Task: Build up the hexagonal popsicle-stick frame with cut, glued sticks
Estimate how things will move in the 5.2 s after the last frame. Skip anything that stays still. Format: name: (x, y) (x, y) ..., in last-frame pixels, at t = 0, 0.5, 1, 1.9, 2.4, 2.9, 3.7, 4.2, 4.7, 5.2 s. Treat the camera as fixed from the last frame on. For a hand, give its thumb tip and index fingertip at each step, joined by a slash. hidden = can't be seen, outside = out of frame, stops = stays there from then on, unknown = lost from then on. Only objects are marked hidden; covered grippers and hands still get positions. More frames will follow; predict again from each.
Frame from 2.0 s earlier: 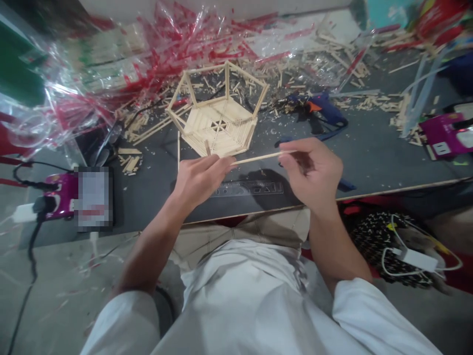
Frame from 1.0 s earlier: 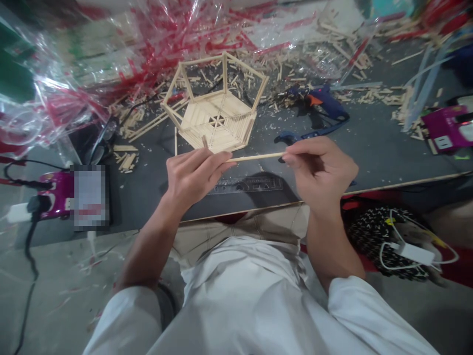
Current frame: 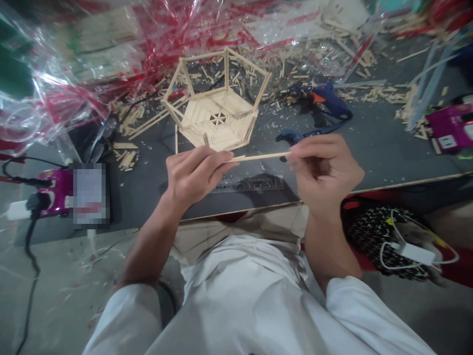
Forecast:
long wooden stick: (251, 158) (251, 157) (254, 157) (309, 114) (265, 98) (270, 92) (267, 91) (248, 107) (235, 126) (229, 164)
clear plastic ruler: (249, 184) (249, 184) (249, 184) (226, 186) (231, 180) (227, 186) (220, 192) (219, 187) (215, 183) (230, 180)
left hand: (233, 163)/(230, 160) (232, 164)/(230, 160) (232, 163)/(229, 161) (200, 190)/(196, 182) (198, 182)/(192, 181) (193, 165)/(202, 161) (199, 177)/(206, 174) (256, 193)/(221, 169) (231, 181)/(215, 168) (208, 155)/(208, 152)
right hand: (289, 157)/(292, 160) (291, 158)/(290, 157) (301, 157)/(288, 159) (274, 168)/(267, 165) (258, 166)/(247, 164) (256, 182)/(248, 173) (248, 193)/(238, 181) (245, 188)/(238, 183) (240, 192)/(234, 181) (254, 178)/(242, 165)

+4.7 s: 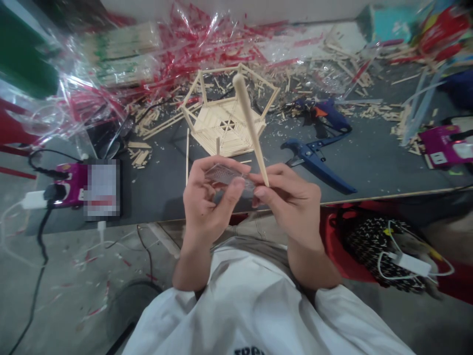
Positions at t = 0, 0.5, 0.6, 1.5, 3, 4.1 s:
long wooden stick: (252, 131) (240, 166) (240, 165) (232, 166) (235, 168) (227, 164)
left hand: (247, 178)/(232, 167) (223, 155)/(222, 153) (220, 155)/(220, 154) (215, 154)/(218, 155) (216, 153)/(217, 157) (213, 151)/(213, 155)
right hand: (252, 190)/(247, 180) (262, 180)/(251, 168) (263, 180)/(252, 167) (252, 179)/(244, 176) (257, 178)/(250, 180) (244, 174)/(235, 173)

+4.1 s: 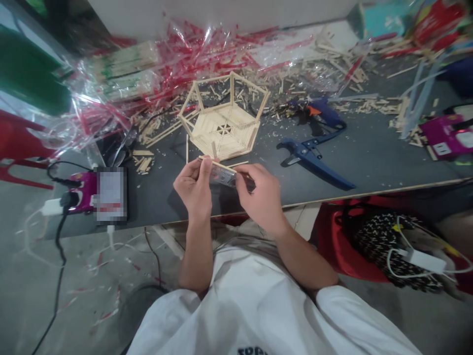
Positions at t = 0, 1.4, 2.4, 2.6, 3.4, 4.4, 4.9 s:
long wooden stick: (223, 167) (222, 167) (222, 166) (221, 166) (220, 167) (238, 159) (237, 162)
clear plastic ruler: (224, 177) (221, 177) (222, 176) (221, 176) (221, 177) (240, 165) (239, 167)
left hand: (209, 155)/(209, 158) (208, 157)/(210, 160) (209, 156)/(211, 161) (208, 156)/(210, 161) (207, 157)/(209, 159) (227, 164)/(229, 165) (226, 163)/(228, 160)
right hand: (240, 175)/(231, 174) (237, 175)/(228, 174) (237, 175)/(228, 176) (237, 175)/(228, 175) (236, 175)/(227, 176) (241, 165)/(232, 164) (241, 165)/(230, 162)

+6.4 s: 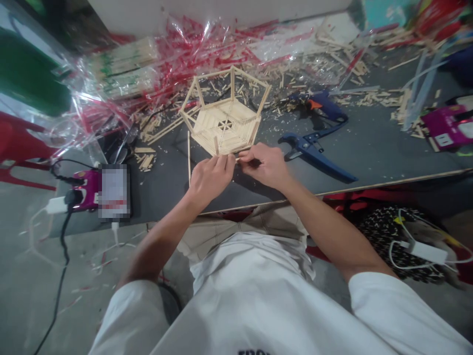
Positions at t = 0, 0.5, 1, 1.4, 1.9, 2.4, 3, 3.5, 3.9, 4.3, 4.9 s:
long wooden stick: (238, 160) (239, 162) (243, 160) (259, 156) (258, 155) (249, 148) (248, 140) (250, 147) stops
blue ratchet cutter: (314, 155) (314, 155) (314, 155) (314, 155) (318, 152) (317, 151) (267, 176) (254, 171) (252, 174) stops
left hand: (225, 162)/(230, 160) (228, 164)/(228, 167) (232, 163)/(228, 172) (232, 161)/(231, 165) (231, 161)/(229, 167) (226, 158)/(224, 162) (225, 157)/(229, 153) (229, 163)/(231, 158) (230, 163)/(230, 162) stops
right hand: (242, 163)/(243, 167) (242, 167)/(245, 167) (244, 157)/(245, 157) (309, 142)/(306, 137) (313, 167)/(324, 132) (321, 163)/(325, 153) (266, 190)/(272, 194) (252, 186)/(252, 184) (249, 188)/(248, 187) (250, 188)/(249, 189) (246, 185)/(253, 192)

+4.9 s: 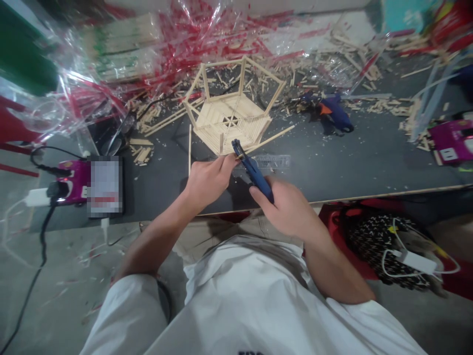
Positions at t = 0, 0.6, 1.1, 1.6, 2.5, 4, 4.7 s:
long wooden stick: (254, 148) (257, 166) (245, 177) (232, 169) (246, 114) (233, 114) (240, 111)
blue ratchet cutter: (255, 174) (272, 185) (277, 176) (331, 155) (345, 147) stops
left hand: (235, 162)/(232, 161) (240, 183)/(241, 185) (241, 182)/(239, 186) (227, 175)/(230, 176) (242, 114)/(231, 121) (228, 117)/(220, 121) (229, 120)/(232, 114)
right hand: (251, 188)/(257, 195) (270, 197)/(284, 209) (273, 189)/(290, 202) (323, 167)/(341, 151) (250, 135)/(251, 138) (247, 111)/(248, 111) (248, 111)/(248, 111)

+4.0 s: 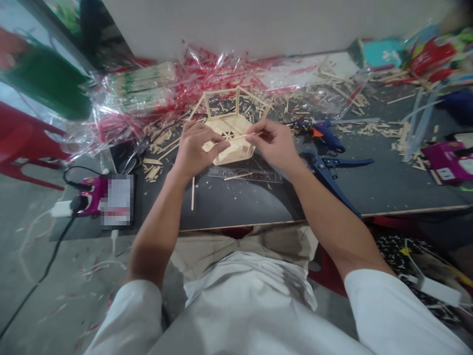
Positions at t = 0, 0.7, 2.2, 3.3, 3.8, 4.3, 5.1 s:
long wooden stick: (233, 139) (238, 137) (249, 142) (251, 157) (248, 151) (243, 152) (244, 154)
blue ratchet cutter: (329, 172) (329, 172) (329, 172) (322, 170) (265, 172) (257, 176) (258, 176)
left hand: (228, 142)/(221, 144) (229, 145)/(232, 139) (240, 153)/(241, 151) (238, 163)/(243, 161) (242, 156)/(242, 161) (236, 161)/(237, 164) (235, 162)/(236, 165)
right hand: (244, 137)/(246, 136) (245, 138)/(246, 137) (259, 154)/(256, 146) (321, 182)/(323, 188) (261, 192)/(262, 192) (255, 197)/(254, 175) (251, 199)/(255, 172)

